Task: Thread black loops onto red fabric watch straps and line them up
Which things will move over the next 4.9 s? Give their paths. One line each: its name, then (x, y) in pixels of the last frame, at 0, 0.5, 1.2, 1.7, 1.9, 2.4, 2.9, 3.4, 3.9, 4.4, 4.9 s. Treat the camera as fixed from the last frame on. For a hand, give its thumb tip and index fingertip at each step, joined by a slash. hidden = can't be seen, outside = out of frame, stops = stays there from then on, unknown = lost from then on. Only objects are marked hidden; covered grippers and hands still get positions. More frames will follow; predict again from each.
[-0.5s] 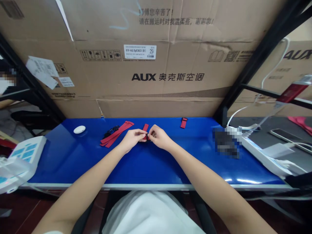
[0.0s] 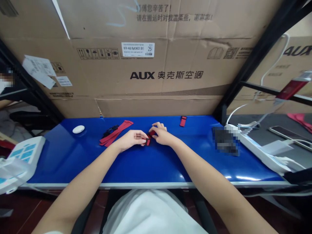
red fabric watch strap: (150, 136) (145, 132) (147, 136) (147, 137) (143, 132) (144, 132) (149, 132) stops
black plastic loop: (148, 140) (141, 132) hidden hidden hidden hidden hidden hidden hidden hidden hidden
left hand: (147, 142)/(147, 139) (141, 131)/(140, 132) (145, 130)/(144, 131) (147, 133)/(144, 133) (148, 136)/(145, 130) (148, 137)/(145, 130) (146, 134)/(143, 129) (143, 135)/(143, 133) (149, 139)/(152, 136) (145, 137)/(145, 130) (145, 136)/(144, 130)
right hand: (155, 136)/(150, 132) (149, 132)/(149, 132) (150, 135)/(151, 135) (146, 134)/(148, 136) (147, 133)/(148, 135) (146, 138)/(144, 129) (146, 137)/(146, 131) (151, 137)/(149, 131) (154, 135)/(154, 127) stops

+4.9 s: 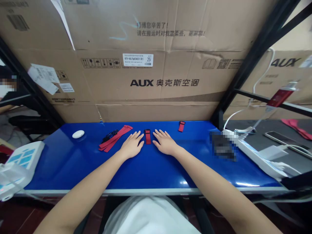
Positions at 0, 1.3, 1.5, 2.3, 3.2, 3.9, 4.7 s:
red fabric watch strap: (148, 137) (148, 137) (148, 137) (148, 134) (178, 127) stops
red fabric watch strap: hidden hidden hidden (122, 132) (145, 138) (152, 143) (151, 139)
right hand: (153, 141)/(153, 133) (153, 141)/(153, 133) (153, 141)/(153, 133) (148, 147)/(145, 140) (153, 144)/(149, 132) (146, 146)/(146, 142) (152, 139)/(152, 140)

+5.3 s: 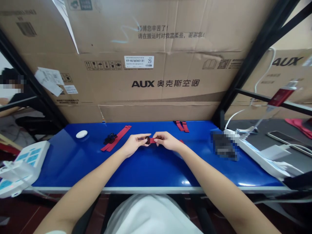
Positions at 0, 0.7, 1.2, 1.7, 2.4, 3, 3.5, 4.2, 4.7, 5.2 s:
red fabric watch strap: (154, 140) (151, 142) (158, 136) (155, 139) (152, 141) (152, 141) (151, 142) (152, 137) (147, 137) (150, 142)
black plastic loop: hidden hidden hidden (118, 135) (146, 139) (148, 141) (150, 142) (146, 139) (140, 135) hidden
right hand: (154, 140)/(154, 142) (149, 142)/(149, 141) (155, 133)/(157, 134) (153, 137)/(155, 138) (151, 139)/(152, 141) (150, 139)/(152, 141) (152, 142)/(155, 143) (160, 137)/(158, 133) (155, 136)/(154, 135) (149, 140)/(150, 141)

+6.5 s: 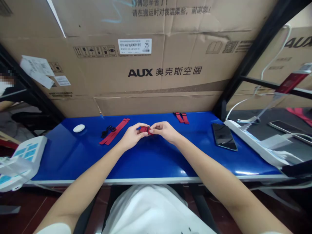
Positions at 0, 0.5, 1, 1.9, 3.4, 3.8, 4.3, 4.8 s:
left hand: (149, 133)/(149, 127) (149, 134)/(147, 127) (148, 134)/(144, 127) (144, 131)/(142, 128) (144, 134)/(142, 127) (143, 134)/(142, 127) stops
right hand: (150, 132)/(150, 131) (148, 136)/(147, 123) (148, 134)/(146, 125) (150, 136)/(148, 129) (152, 133)/(152, 125) unknown

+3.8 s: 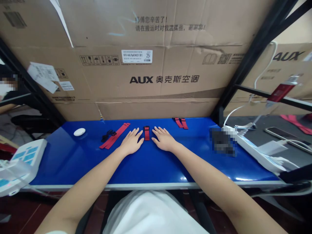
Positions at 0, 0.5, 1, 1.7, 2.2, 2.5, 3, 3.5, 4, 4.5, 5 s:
red fabric watch strap: (147, 134) (147, 134) (147, 134) (175, 123) stops
red fabric watch strap: hidden hidden hidden (140, 136) (149, 140) (153, 137) (156, 142) (151, 139) (148, 136) (144, 137) (154, 133)
black plastic loop: hidden hidden hidden hidden hidden hidden (125, 132) (142, 138) (145, 135) (147, 136) hidden
left hand: (144, 139)/(142, 131) (144, 139)/(142, 132) (143, 138)/(140, 131) (149, 144)/(149, 136) (133, 131)/(135, 130) (116, 132)/(111, 132) (128, 133)/(126, 131) (144, 136)/(144, 134) (143, 135)/(144, 130) (146, 139)/(146, 135) (110, 135)/(104, 134)

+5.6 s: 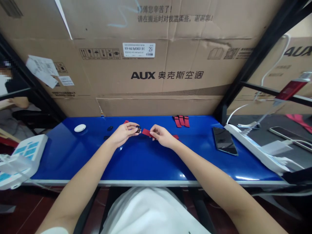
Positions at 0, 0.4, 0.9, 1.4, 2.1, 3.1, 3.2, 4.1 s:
black plastic loop: (138, 129) (143, 133) (143, 132) (147, 133) (147, 136) (148, 139) (143, 136) (146, 139)
left hand: (139, 130)/(138, 126) (144, 134)/(143, 131) (143, 132)/(142, 129) (147, 136)/(146, 131) (147, 137)/(149, 133) (147, 140)/(146, 136) (143, 138)/(141, 133) (145, 131)/(142, 132)
right hand: (150, 133)/(152, 133) (151, 132)/(153, 134) (151, 132)/(152, 133) (149, 133)/(149, 132) (151, 136)/(155, 137) (155, 137)/(150, 132) (155, 136)/(154, 133) (151, 133)/(154, 138)

